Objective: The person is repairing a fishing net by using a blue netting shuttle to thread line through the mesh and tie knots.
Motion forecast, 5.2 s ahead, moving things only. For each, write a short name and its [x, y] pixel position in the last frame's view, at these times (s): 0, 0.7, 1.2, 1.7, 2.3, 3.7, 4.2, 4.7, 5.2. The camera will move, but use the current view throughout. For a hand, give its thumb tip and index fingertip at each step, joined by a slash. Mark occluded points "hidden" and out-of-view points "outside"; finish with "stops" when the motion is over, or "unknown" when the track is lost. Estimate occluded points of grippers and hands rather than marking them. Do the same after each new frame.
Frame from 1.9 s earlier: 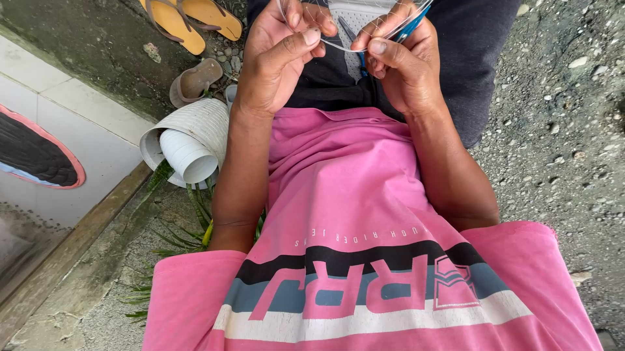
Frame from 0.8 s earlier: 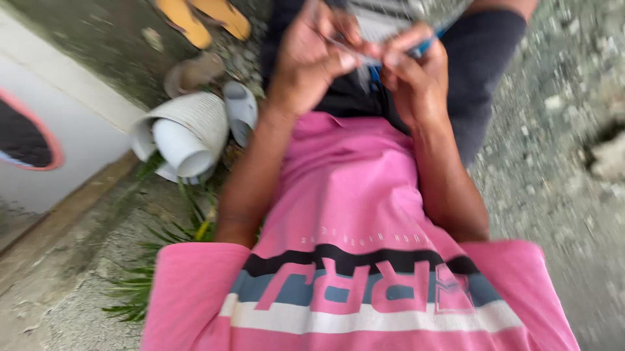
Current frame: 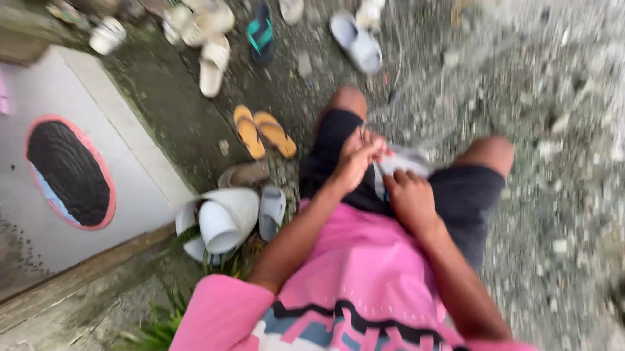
blue netting shuttle: [415, 169] [408, 165] [379, 169] [453, 166] [374, 167] [373, 169] [375, 169] [376, 176] [321, 287]
clear nylon fishing net: [391, 132] [359, 140] [360, 139] [349, 141] [354, 139] [349, 161] [354, 159] stops
left hand: [380, 141]/[369, 142] [364, 165]/[348, 155] [372, 177]/[352, 163] [352, 150]/[345, 157] [358, 151]/[348, 157] [354, 171]/[344, 166] [359, 169]/[350, 163] [359, 169]/[351, 163] [363, 174]/[347, 159]
right hand: [392, 183]/[388, 181] [407, 161]/[413, 160] [360, 186]/[355, 176] [399, 160]/[398, 163] [358, 177]/[359, 170] [379, 169]/[379, 169] [384, 167]/[384, 169] [383, 174]/[382, 174] [316, 285]/[310, 290]

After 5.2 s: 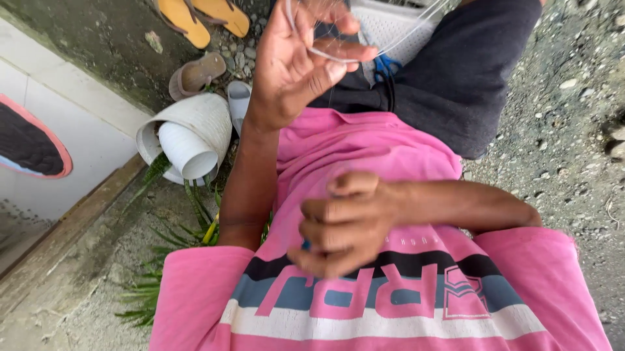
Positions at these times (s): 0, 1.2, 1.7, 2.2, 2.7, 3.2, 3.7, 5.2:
blue netting shuttle: [309, 240] [350, 91] [376, 211] [417, 73] [379, 149] [411, 163] [351, 76] [426, 57]
clear nylon fishing net: [327, 34] [326, 19] [326, 20] [333, 23] [339, 37] [334, 40] [320, 29] [319, 24]
left hand: [341, 64]/[310, 40] [346, 62]/[315, 57] [340, 31]/[316, 32] [324, 29]/[304, 31] [345, 63]/[318, 52] [357, 129]/[313, 82] [323, 77]/[307, 69] [307, 47]/[288, 36]
right hand: [302, 240]/[295, 248] [351, 106]/[343, 101] [362, 223]/[353, 227] [398, 62]/[407, 55] [380, 132]/[348, 123] [409, 197]/[360, 148] [358, 68]/[367, 64] [425, 54]/[402, 32]

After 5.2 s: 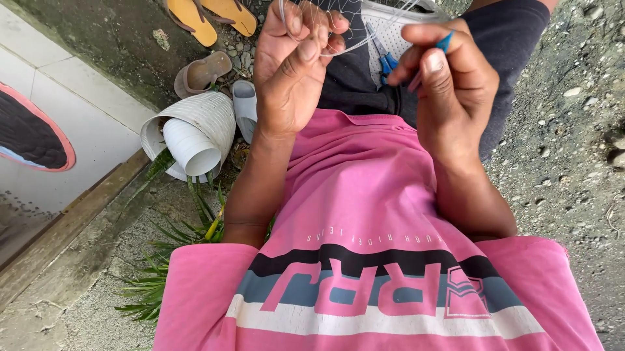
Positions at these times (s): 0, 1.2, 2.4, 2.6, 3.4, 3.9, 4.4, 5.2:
blue netting shuttle: [432, 60] [378, 51] [352, 77] [324, 168] [321, 183] [334, 68] [312, 161] [380, 160]
clear nylon fishing net: [327, 24] [335, 27] [330, 20] [334, 36] [333, 46] [319, 39] [339, 45] [334, 40]
left hand: [314, 47]/[295, 36] [329, 48]/[312, 38] [332, 59]/[312, 8] [320, 61]/[304, 13] [307, 57]/[291, 22] [305, 52]/[293, 20] [317, 79]/[300, 9] [319, 95]/[284, 21]
right hand: [431, 57]/[408, 35] [385, 44]/[391, 41] [367, 69]/[358, 93] [321, 200]/[304, 211] [293, 208]/[280, 209] [341, 61]/[349, 64] [355, 166]/[348, 178] [340, 131]/[337, 115]

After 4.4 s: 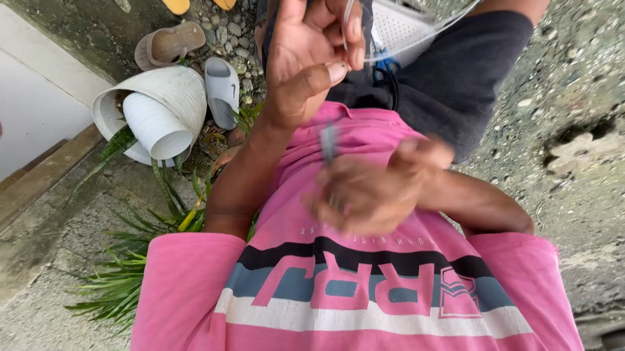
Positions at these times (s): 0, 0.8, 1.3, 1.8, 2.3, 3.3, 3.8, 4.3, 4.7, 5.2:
blue netting shuttle: [330, 156] [402, 160] [388, 190] [476, 83] [458, 113] [405, 78] [377, 84] [399, 119] [371, 101] [395, 85]
clear nylon fishing net: [366, 34] [374, 28] [430, 58] [388, 36] [421, 35] [388, 34] [387, 22] [402, 35] [401, 25] [407, 28]
left hand: [338, 68]/outside [346, 87]/outside [355, 110]/[339, 32] [362, 93]/[339, 7] [375, 102]/[348, 20] [360, 62]/[350, 15] [356, 66]/[346, 18] [377, 62]/[353, 35] [377, 59]/[352, 26] [385, 68]/[358, 42]
right hand: [372, 164]/[371, 177] [363, 127]/[361, 109] [348, 149]/[342, 124] [405, 63]/[381, 62] [385, 100]/[372, 92] [421, 75]/[428, 78] [368, 102]/[390, 60] [395, 144]/[405, 122] [361, 105]/[392, 96] [381, 93]/[412, 66]

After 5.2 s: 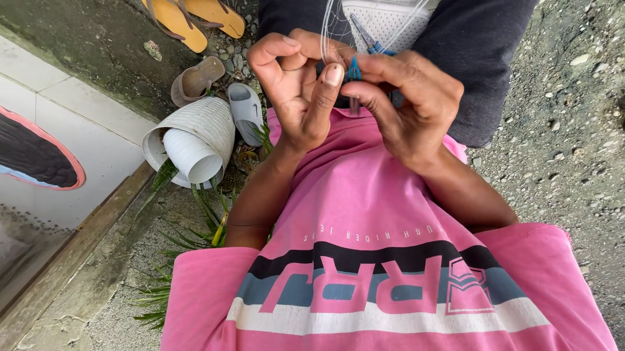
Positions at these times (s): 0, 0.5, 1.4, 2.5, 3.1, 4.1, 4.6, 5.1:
blue netting shuttle: [353, 83] [429, 107] [424, 43] [163, 44] [176, 99] [157, 53] [180, 22] [276, 35]
clear nylon fishing net: [342, 27] [371, 58] [330, 5] outside outside outside outside outside
blue-handled scissors: [373, 45] [373, 45] [373, 45] hidden [319, 24] [396, 40] hidden hidden
left hand: [334, 69]/[297, 53] [347, 61]/[320, 21] [318, 50]/outside outside/[233, 18] [216, 48]/[261, 64] [199, 9]/[234, 34] outside/[253, 6] [300, 19]/[304, 1]
right hand: [342, 93]/[364, 61] [419, 113]/[418, 92] [407, 60]/[368, 20] outside [313, 39]/[326, 27] outside/[380, 0] [348, 35]/[355, 27] [289, 67]/outside

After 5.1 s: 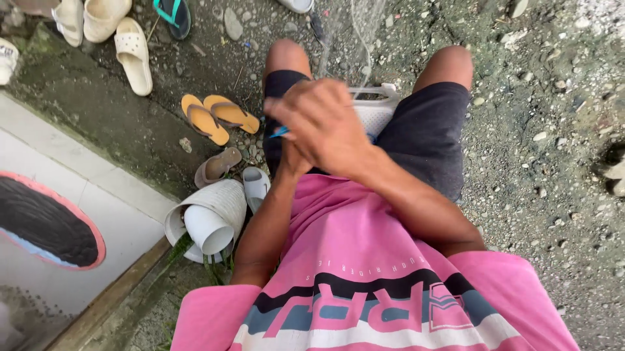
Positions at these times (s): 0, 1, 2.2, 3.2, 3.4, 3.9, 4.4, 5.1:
blue netting shuttle: [283, 131] [349, 134] [496, 102] [401, 109] [401, 136] [374, 123] [386, 119] [348, 132]
clear nylon fishing net: [347, 49] [342, 69] [353, 68] [418, 61] [417, 90] [331, 118] [342, 103] [307, 104]
left hand: [301, 120]/[303, 108] [344, 136]/[314, 122] [188, 42]/[173, 37] [287, 96]/[300, 83] [342, 91]/[371, 87] [269, 105]/[291, 98] [319, 95]/[325, 91] [288, 104]/[287, 101]
right hand: [286, 144]/[277, 102] [359, 135]/[348, 130] [489, 80]/[484, 74] [388, 94]/[375, 85] [388, 125]/[376, 116] [357, 113]/[355, 110] [365, 108]/[366, 105] [356, 135]/[364, 124]

